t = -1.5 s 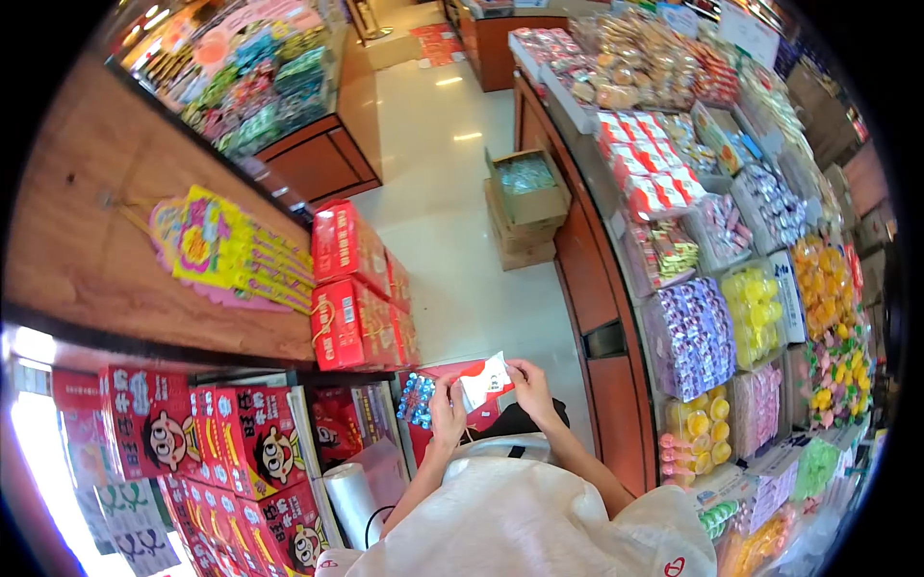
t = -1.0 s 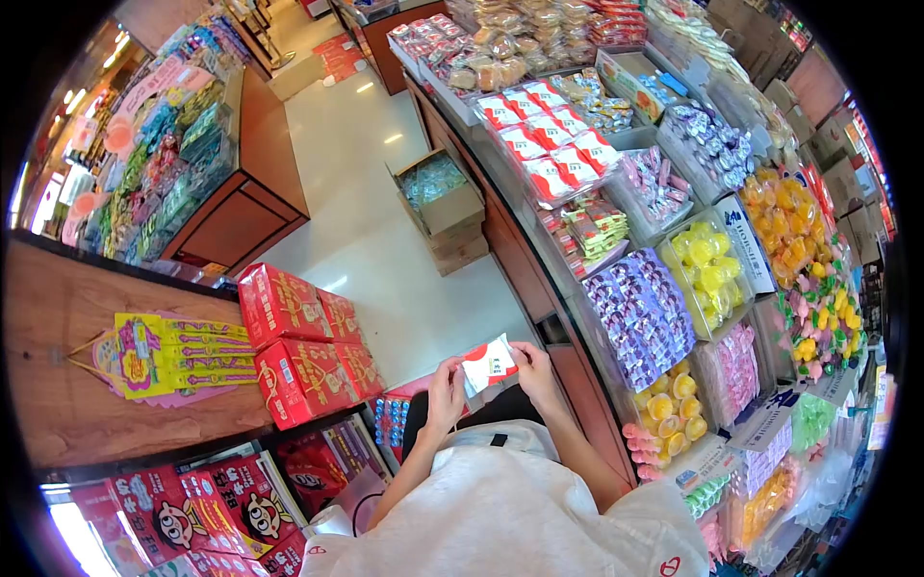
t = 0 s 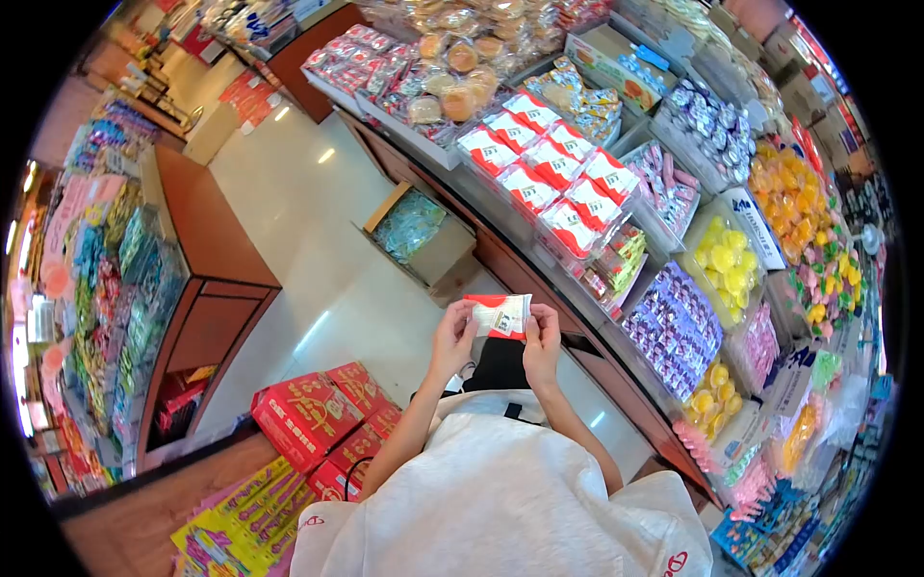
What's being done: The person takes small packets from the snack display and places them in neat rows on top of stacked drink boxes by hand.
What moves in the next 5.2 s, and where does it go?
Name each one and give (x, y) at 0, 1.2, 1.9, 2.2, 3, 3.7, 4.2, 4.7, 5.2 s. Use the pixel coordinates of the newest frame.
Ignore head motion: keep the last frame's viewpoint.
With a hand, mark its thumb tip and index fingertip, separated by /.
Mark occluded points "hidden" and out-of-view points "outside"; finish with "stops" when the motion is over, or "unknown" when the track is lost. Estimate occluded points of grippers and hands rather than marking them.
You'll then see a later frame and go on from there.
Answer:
red and white snack packet: (500, 316) (523, 191) (525, 192) (525, 192) (525, 192) hidden hidden hidden hidden
left hand: (476, 321)/(474, 305) (518, 189)/(519, 172) (468, 269)/(463, 259) (456, 349)/(447, 340) (456, 469)/(445, 464) (436, 510)/(432, 508) (463, 546)/(458, 543) outside outside
right hand: (531, 316)/(528, 310) (535, 202)/(537, 181) (501, 246)/(499, 236) (479, 327)/(471, 324) (467, 458)/(462, 459) (405, 507)/(405, 508) (431, 533)/(430, 535) (513, 576)/(510, 576) outside

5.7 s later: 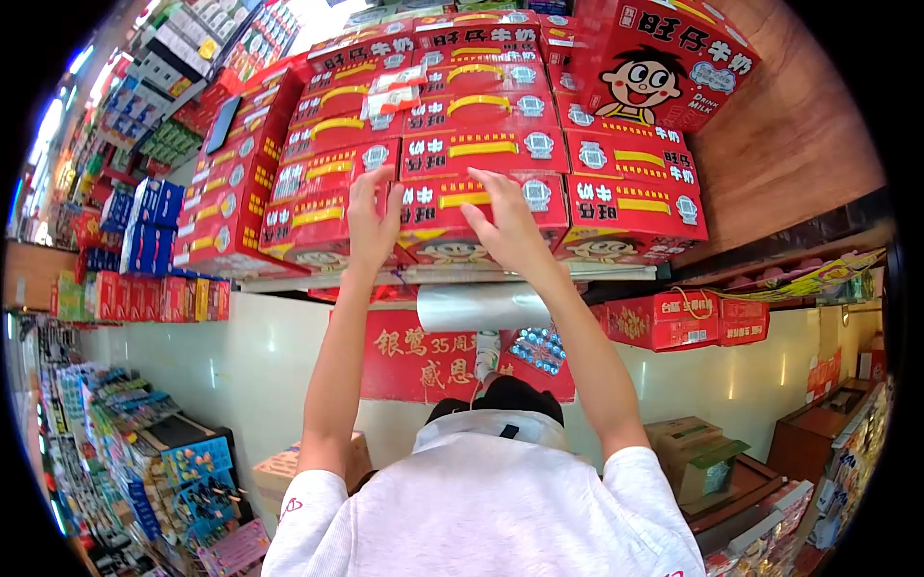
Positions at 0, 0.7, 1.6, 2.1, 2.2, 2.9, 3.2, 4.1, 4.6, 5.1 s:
red and white snack packet: (390, 102) (393, 98) (398, 125) (396, 177) (399, 186) (393, 194) (398, 198) (394, 190) (393, 186) (402, 184)
red and white snack packet: (400, 79) (400, 79) (400, 104) (405, 145) (406, 154) stops
left hand: (399, 188)/(390, 169) (383, 103)/(372, 83) (389, 130)/(389, 118) (386, 189)/(388, 172) (385, 197)/(385, 180) (379, 186)/(370, 180) (380, 186)/(371, 173) (372, 191)/(373, 189) (358, 182)/(361, 190) (366, 181)/(371, 196)
right hand: (466, 208)/(477, 169) (387, 114)/(412, 67) (395, 138)/(407, 109) (393, 196)/(411, 158) (393, 207)/(412, 166) (404, 186)/(418, 177) (407, 185)/(416, 181) (412, 168)/(423, 167) (415, 170)/(427, 183) (430, 164)/(438, 177)

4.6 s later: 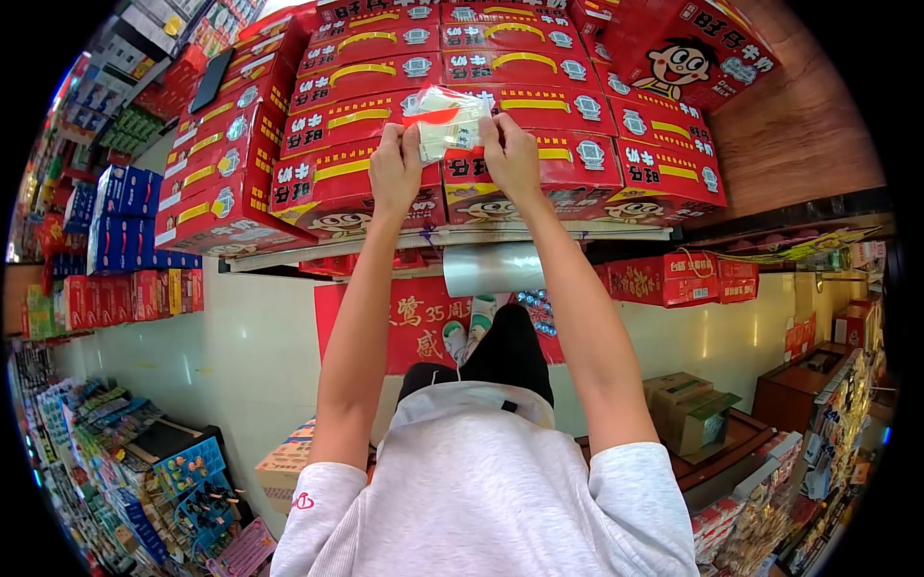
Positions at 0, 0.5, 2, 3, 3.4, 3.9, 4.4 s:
red and white snack packet: (450, 134) (461, 133) (450, 142) (640, 435) (649, 472) (643, 488) (668, 487)
left hand: (413, 127)/(410, 137) (423, 126)/(420, 145) (416, 134)/(411, 146) (652, 432)/(638, 443) (665, 469)/(653, 477) (666, 488)/(654, 493) (693, 486)/(685, 480)
right hand: (484, 118)/(488, 134) (499, 114)/(501, 128) (490, 127)/(496, 143) (669, 467)/(651, 468) (667, 501)/(660, 493) (652, 515)/(641, 512) (675, 510)/(669, 506)

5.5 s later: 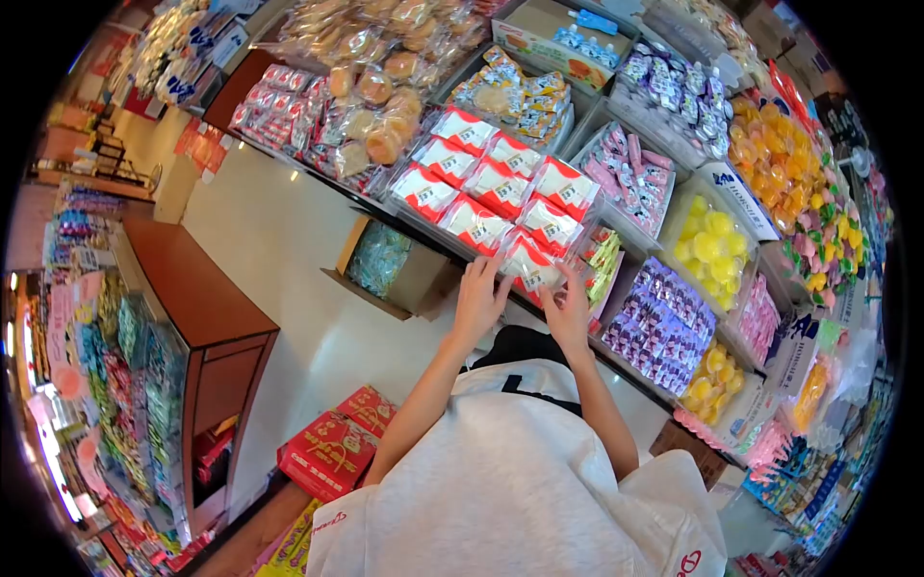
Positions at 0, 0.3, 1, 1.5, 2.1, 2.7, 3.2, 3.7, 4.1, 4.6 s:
left hand: (510, 280)/(502, 253) (508, 267)/(501, 241) (497, 259)/(495, 244) (438, 325)/(432, 312) (451, 469)/(441, 466) (495, 509)/(486, 504) (466, 549)/(457, 547) outside outside outside
right hand: (542, 289)/(555, 268) (532, 274)/(540, 249) (524, 245)/(528, 231) (490, 261)/(486, 251) (477, 459)/(462, 462) (504, 517)/(492, 516) (464, 555)/(460, 555) outside outside outside

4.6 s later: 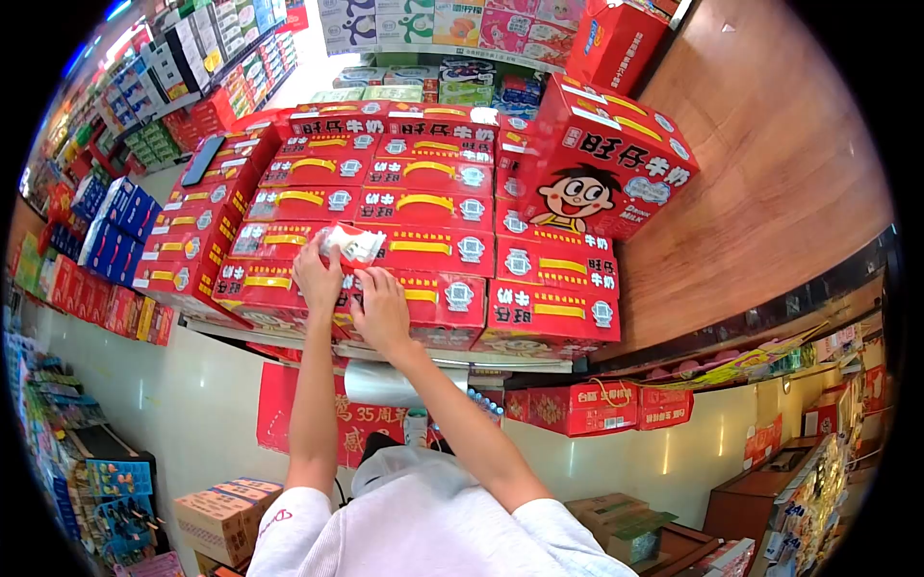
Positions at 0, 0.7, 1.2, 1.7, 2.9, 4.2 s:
red and white snack packet: (354, 245) (355, 251) (348, 254) (344, 262) (529, 489) outside
left hand: (334, 246)/(318, 235) (333, 248)/(323, 244) (322, 251)/(319, 247) (316, 258)/(316, 242) (531, 469)/(512, 469) outside
right hand: (353, 298)/(359, 273) (351, 299)/(362, 280) (351, 300)/(363, 280) (350, 299)/(370, 265) (544, 510)/(523, 508) outside

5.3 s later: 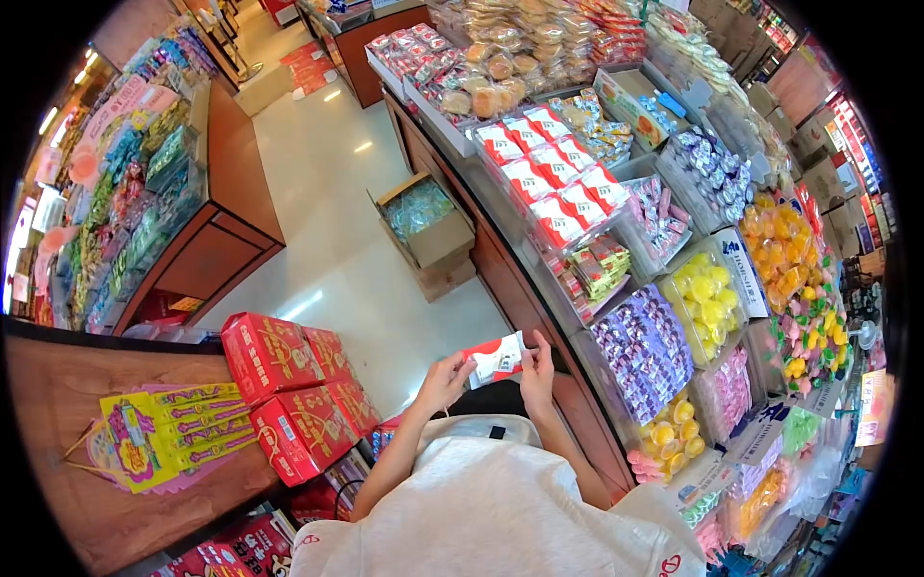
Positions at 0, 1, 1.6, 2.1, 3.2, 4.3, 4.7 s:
red and white snack packet: (495, 359) (512, 262) (552, 187) (566, 188) stops
left hand: (473, 363)/(464, 369) (486, 261)/(489, 262) (532, 176)/(523, 181) (545, 177)/(533, 181) stops
right hand: (525, 352)/(529, 335) (543, 262)/(541, 253) (580, 193)/(582, 185) (588, 199)/(590, 189) stops

